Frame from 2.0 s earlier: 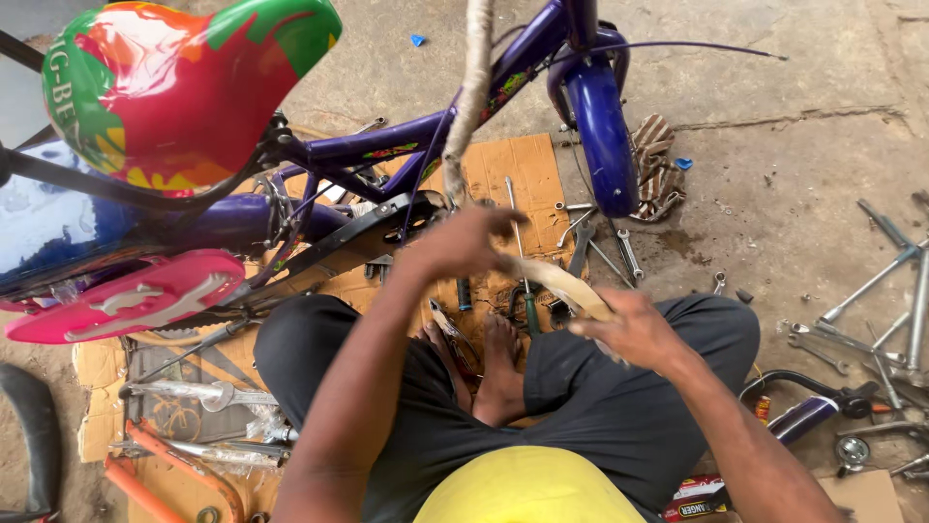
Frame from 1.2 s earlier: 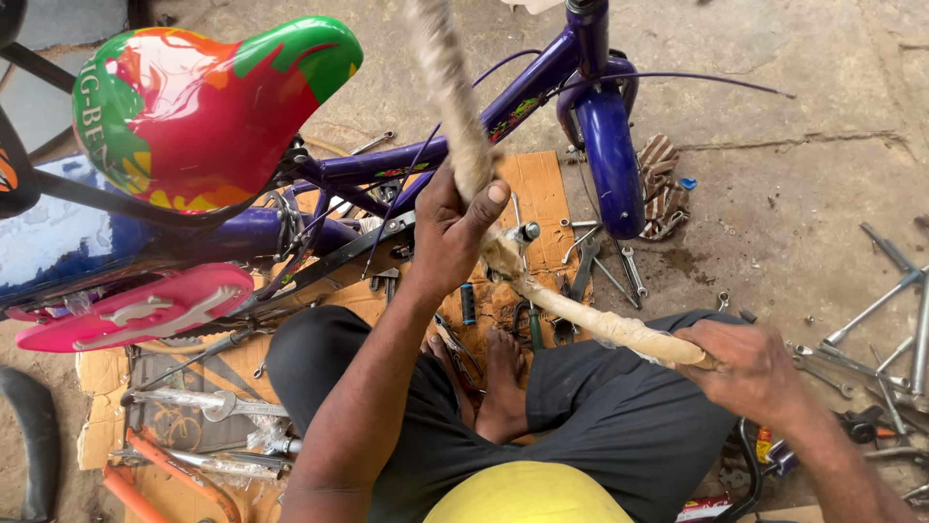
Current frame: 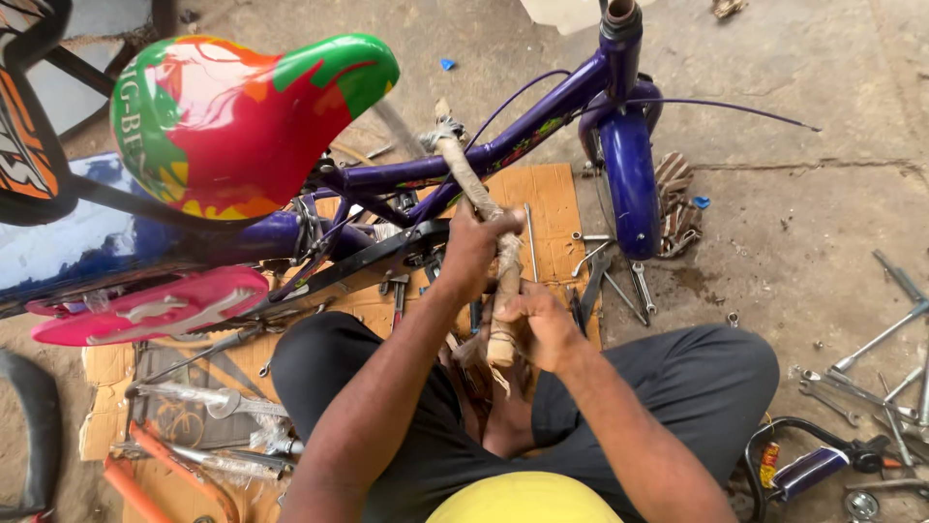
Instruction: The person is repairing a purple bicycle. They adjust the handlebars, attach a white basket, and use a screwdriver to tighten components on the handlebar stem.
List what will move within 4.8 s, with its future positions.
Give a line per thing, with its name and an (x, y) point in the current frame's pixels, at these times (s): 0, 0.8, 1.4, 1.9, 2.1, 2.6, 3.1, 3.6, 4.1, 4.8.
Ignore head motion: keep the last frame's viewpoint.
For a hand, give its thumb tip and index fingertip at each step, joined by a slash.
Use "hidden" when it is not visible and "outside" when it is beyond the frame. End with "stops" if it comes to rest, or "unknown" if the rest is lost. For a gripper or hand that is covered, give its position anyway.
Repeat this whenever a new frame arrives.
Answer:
paper-wrapped bicycle handlebar: (450, 145) (450, 145) (433, 151) (553, 153) (535, 159) (485, 183) (469, 204) (489, 191) (454, 131) (428, 119)
crumpled wad of plastic wrapping: hidden (489, 351) (515, 370) stops
small strip of clear plastic film: hidden hidden (513, 237) (577, 289) (566, 286) (574, 245) (590, 281) (606, 320) (624, 362) (617, 355)
left hand: (513, 216)/(496, 201) (427, 215)/(424, 204) (467, 150)/(455, 154) (590, 153)/(562, 159) (574, 161)/(544, 158) (522, 174)/(503, 183) (483, 184)/(496, 192) (507, 194)/(511, 193) (486, 161)/(485, 165) (428, 128)/(438, 144)
right hand: (505, 312)/(493, 294) (503, 317)/(500, 296) (548, 300)/(549, 268) (621, 309)/(578, 292) (600, 294)/(592, 281) (621, 249)/(614, 240) (566, 338)/(559, 326) (610, 368)/(598, 332) (527, 322)/(544, 298) (471, 332)/(480, 314)

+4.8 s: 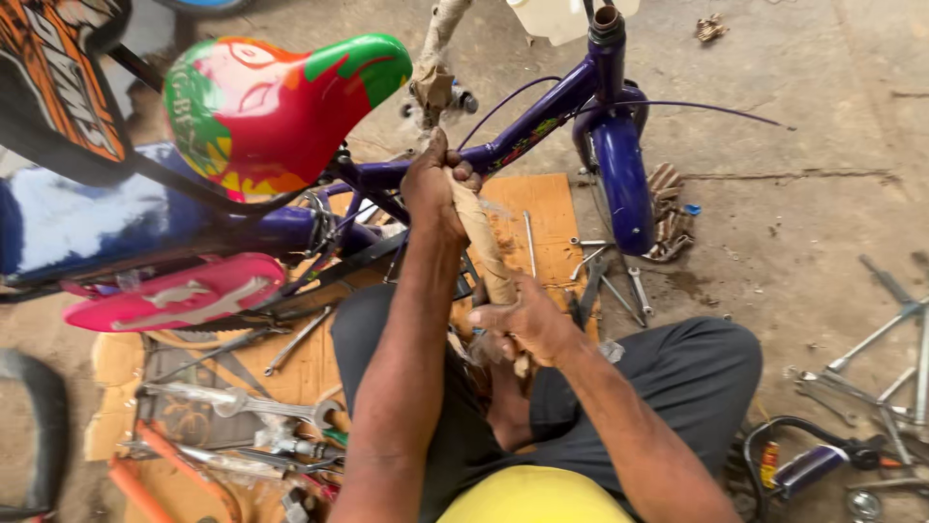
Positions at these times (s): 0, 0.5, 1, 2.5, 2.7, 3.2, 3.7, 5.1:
paper-wrapped bicycle handlebar: (434, 116) (484, 91) (694, 200) (500, 280) (508, 280) (505, 278) (508, 281) (519, 289)
left hand: (433, 126)/(442, 141) (475, 122)/(493, 125) (640, 242)/(638, 199) (534, 265)/(540, 260) (543, 270)/(546, 263) (540, 272)/(544, 267) (544, 277)/(548, 271) (563, 310)/(577, 298)
right hand: (474, 315)/(482, 300) (518, 328)/(514, 304) (747, 297)/(738, 279) (562, 284)/(561, 272) (573, 273)/(567, 276) (616, 278)/(628, 266) (647, 266)/(656, 263) (608, 297)/(614, 302)

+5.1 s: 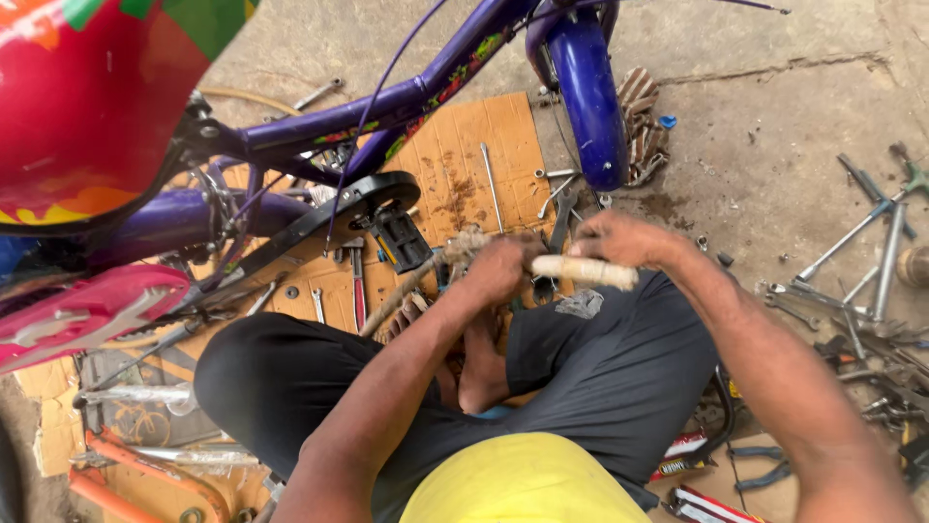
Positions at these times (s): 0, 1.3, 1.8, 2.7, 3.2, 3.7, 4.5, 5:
paper-wrapped bicycle handlebar: (479, 254) (463, 246) (473, 258) (473, 277) (460, 260) (470, 265) (459, 259) (471, 263)
left hand: (529, 273)/(543, 258) (499, 244)/(509, 224) (514, 258)/(514, 235) (517, 314)/(523, 269) (501, 284)/(507, 259) (506, 269)/(512, 251) (497, 259)/(504, 243) (506, 268)/(513, 258)
right hand: (576, 254)/(584, 257) (550, 251)/(543, 247) (668, 203)/(661, 193) (543, 338)/(523, 324) (557, 324)/(547, 286) (569, 294)/(561, 277) (597, 280)/(583, 249) (572, 304)/(567, 283)

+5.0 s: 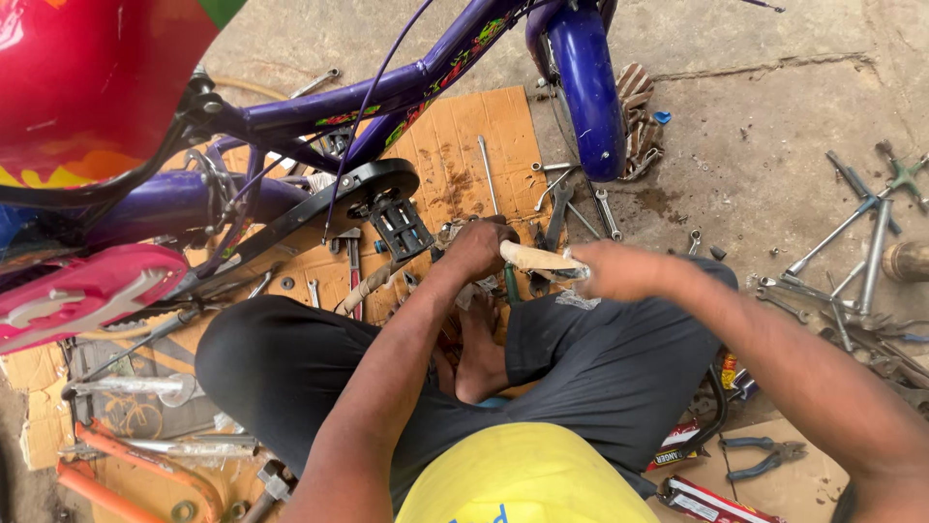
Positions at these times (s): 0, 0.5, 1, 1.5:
left hand: (506, 254)/(513, 244) (508, 247)/(514, 236) (544, 242)/(550, 208) (555, 214)/(536, 229)
right hand: (573, 288)/(567, 267) (601, 257)/(593, 236) (585, 229)/(586, 218) (596, 222)/(602, 202)

